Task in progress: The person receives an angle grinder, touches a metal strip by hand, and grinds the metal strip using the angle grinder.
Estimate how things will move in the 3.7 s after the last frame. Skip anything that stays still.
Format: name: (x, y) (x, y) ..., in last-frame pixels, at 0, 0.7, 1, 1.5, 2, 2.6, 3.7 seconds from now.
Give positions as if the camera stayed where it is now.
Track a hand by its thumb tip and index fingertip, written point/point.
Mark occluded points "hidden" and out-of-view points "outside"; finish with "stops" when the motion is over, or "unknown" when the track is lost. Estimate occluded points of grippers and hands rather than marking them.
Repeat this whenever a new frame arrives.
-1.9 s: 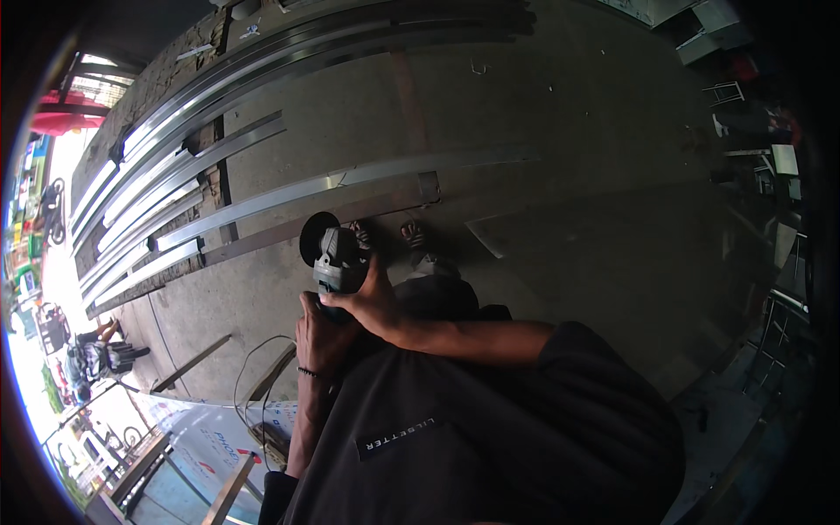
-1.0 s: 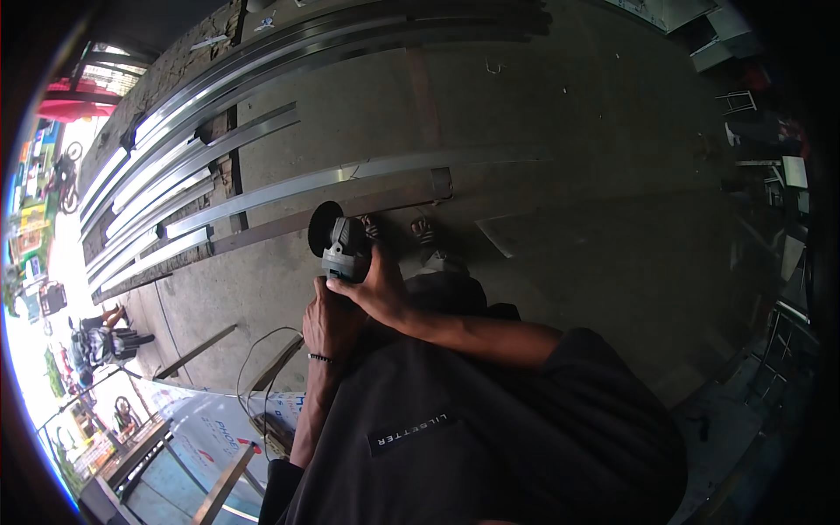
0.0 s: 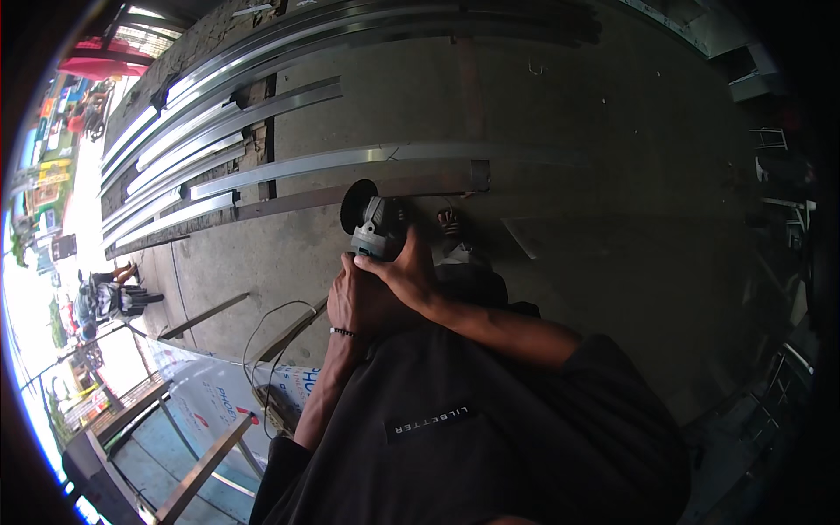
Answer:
left hand: (377, 274)/(354, 267) (379, 274)/(355, 267) (383, 273)/(356, 266) (391, 274)/(360, 266) stops
right hand: (356, 259)/(391, 228) (361, 259)/(391, 224) (359, 256)/(393, 227) (365, 252)/(400, 208) (362, 259)/(384, 232) (367, 253)/(388, 238) (375, 249)/(386, 238)

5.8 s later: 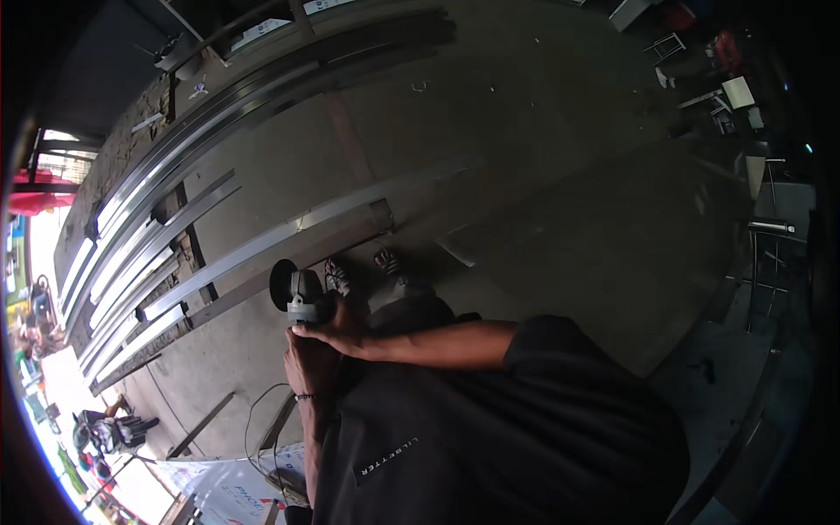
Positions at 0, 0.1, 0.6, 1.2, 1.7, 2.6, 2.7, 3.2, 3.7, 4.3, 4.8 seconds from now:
angle grinder: (307, 303) (304, 307) (303, 308) (309, 304) (303, 306) (235, 348) (232, 350) (228, 328) (230, 335) (234, 322) (234, 321)
long metal strip: (290, 228) (290, 228) (290, 228) (290, 228) (290, 228) (290, 228) (290, 228) (280, 241) stops
left hand: (326, 332)/(301, 335) (326, 333)/(301, 338) (327, 335)/(302, 339) (328, 336)/(305, 338) (329, 337)/(301, 340) (261, 368)/(248, 359) (258, 363)/(247, 357) (248, 340)/(235, 345) (252, 348)/(240, 351) (254, 338)/(241, 342) (253, 337)/(240, 340)
right hand: (295, 333)/(318, 304) (294, 336)/(317, 307) (295, 334)/(312, 304) (298, 331)/(306, 306) (296, 335)/(303, 309) (318, 209)/(319, 199) (327, 201)/(325, 190) (330, 209)/(341, 206) stops

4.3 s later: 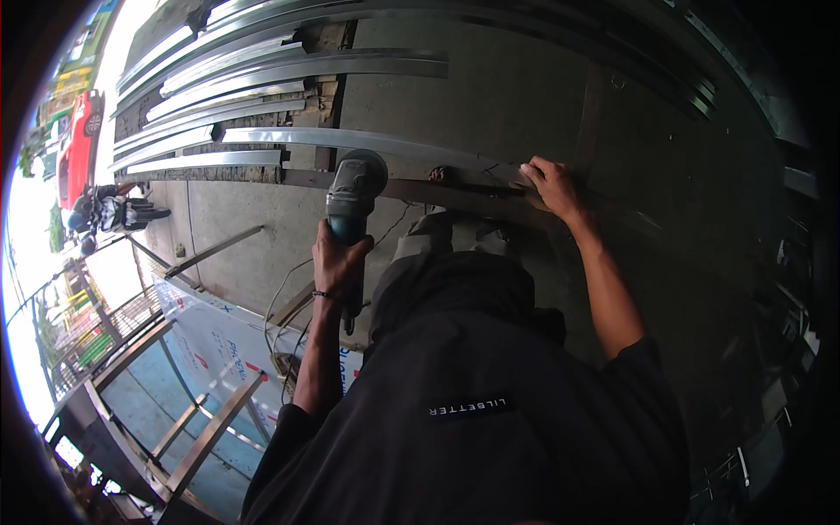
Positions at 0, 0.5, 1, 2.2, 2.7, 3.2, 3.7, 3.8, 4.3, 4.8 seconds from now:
angle grinder: (350, 206) (350, 205) (366, 201) (321, 245) (320, 251) (331, 240) (353, 220) (362, 216) (382, 205) (328, 191)
long metal strip: (449, 156) (449, 154) (451, 156) (423, 144) (417, 137) (452, 151) (454, 155) stops
left hand: (366, 239)/(343, 229) (366, 237)/(343, 226) (378, 235)/(353, 224) (345, 272)/(327, 256) (343, 277)/(326, 262) (350, 270)/(333, 257) (368, 250)/(345, 239) (376, 249)/(351, 238) (393, 241)/(367, 229) (343, 220)/(321, 215)
right hand: (523, 164)/(532, 171) (523, 163)/(532, 171) (525, 164)/(534, 173) (486, 140)/(506, 152) (505, 142)/(524, 160) (500, 150)/(517, 159) (480, 146)/(503, 158) (481, 151)/(504, 165) stops

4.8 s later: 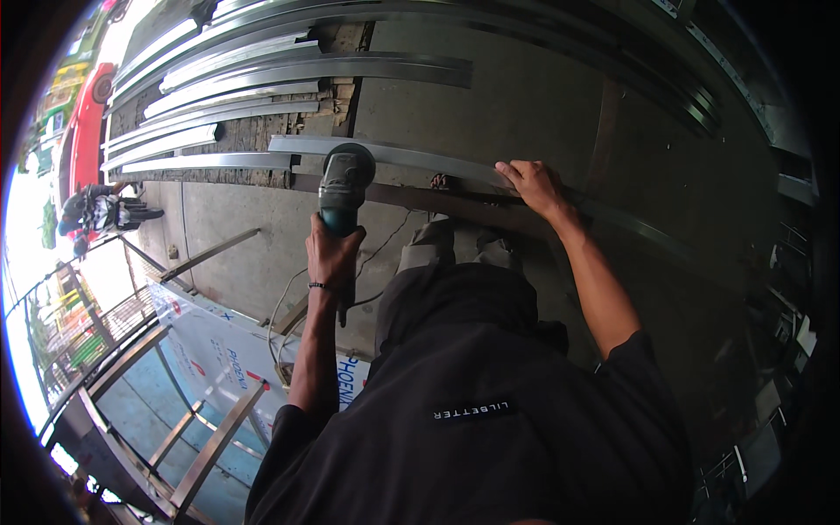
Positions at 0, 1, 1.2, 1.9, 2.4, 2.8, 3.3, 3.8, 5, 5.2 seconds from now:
angle grinder: (341, 198) (408, 210) (402, 207) (284, 183) (273, 185) (287, 185) (354, 197) (268, 190) (300, 192) (274, 187)
left hand: (358, 229)/(333, 222) (414, 247)/(386, 233) (411, 245)/(384, 231) (304, 211)/(286, 209) (289, 210)/(276, 207) (304, 214)/(287, 212) (367, 233)/(343, 225) (285, 215)/(267, 215) (315, 222)/(293, 219) (290, 214)/(273, 212)
right hand: (497, 163)/(513, 180) (498, 163)/(517, 181) (502, 163)/(521, 180) (520, 165)/(532, 179) (522, 163)/(533, 178) (524, 167)/(542, 183) stops

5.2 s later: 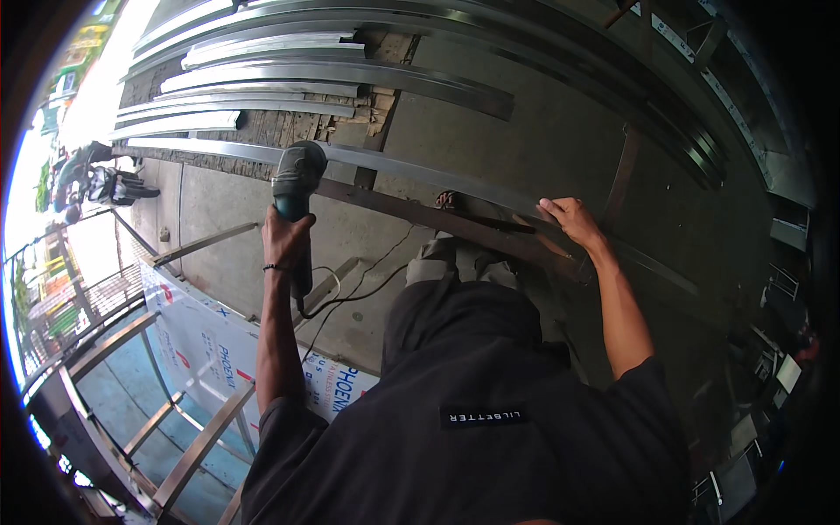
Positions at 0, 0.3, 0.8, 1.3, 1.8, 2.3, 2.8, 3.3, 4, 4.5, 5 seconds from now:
angle grinder: (295, 186) (324, 194) (415, 222) (345, 225) (353, 215) (346, 201) (383, 209) (399, 217) (410, 221) (399, 230) (381, 238)
long metal strip: (504, 196) (504, 195) (502, 196) (478, 180) (487, 186) (484, 188) (480, 187) (478, 188) (474, 188) (470, 186) (454, 179)
left hand: (309, 217)/(290, 212) (337, 228)/(314, 219) (416, 265)/(389, 249) (359, 266)/(341, 247) (367, 251)/(345, 239) (361, 235)/(336, 228) (394, 246)/(365, 236) (406, 256)/(380, 242) (415, 261)/(389, 247) (410, 272)/(385, 256) (394, 278)/(376, 262)
right hand: (542, 198)/(553, 217) (542, 200)/(550, 215) (540, 200)/(552, 216) (470, 166)/(485, 178) (574, 207)/(579, 210) (558, 206)/(564, 212) (552, 205)/(557, 211) (551, 205)/(557, 213) (545, 205)/(552, 213) (535, 199)/(544, 206) (513, 187)/(521, 191)

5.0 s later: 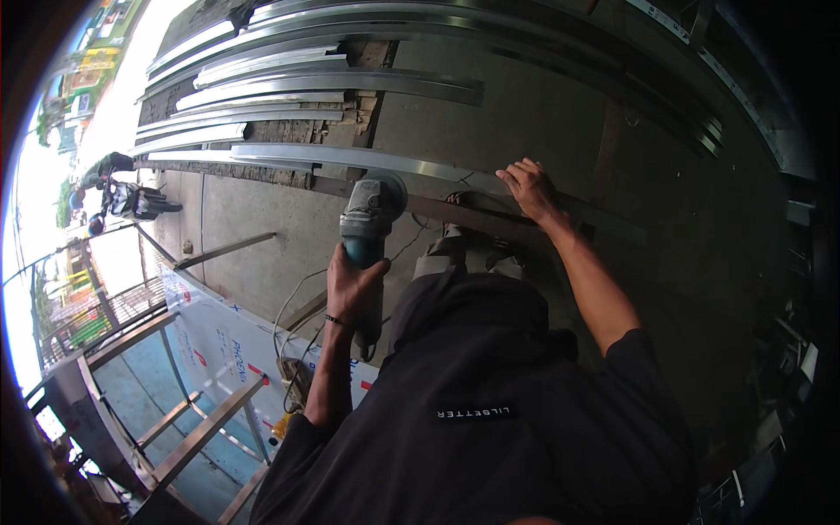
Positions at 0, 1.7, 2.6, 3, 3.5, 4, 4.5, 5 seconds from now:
angle grinder: (367, 226) (406, 213) (460, 223) (527, 238) (549, 247) (531, 245) (562, 252) (565, 250)
long metal strip: (441, 171) (459, 177) (472, 182) (471, 181) (479, 185) stops
left hand: (380, 262)/(365, 250) (416, 249)/(392, 237) (453, 262)/(435, 241) (516, 272)/(490, 246) (529, 281)/(514, 252) (527, 282)/(495, 251) (539, 282)/(530, 252) (544, 282)/(533, 252)
right hand: (498, 173)/(508, 178) (612, 220)/(616, 236) (605, 220)/(610, 239) (603, 218)/(609, 238) (601, 222)/(604, 238) stops

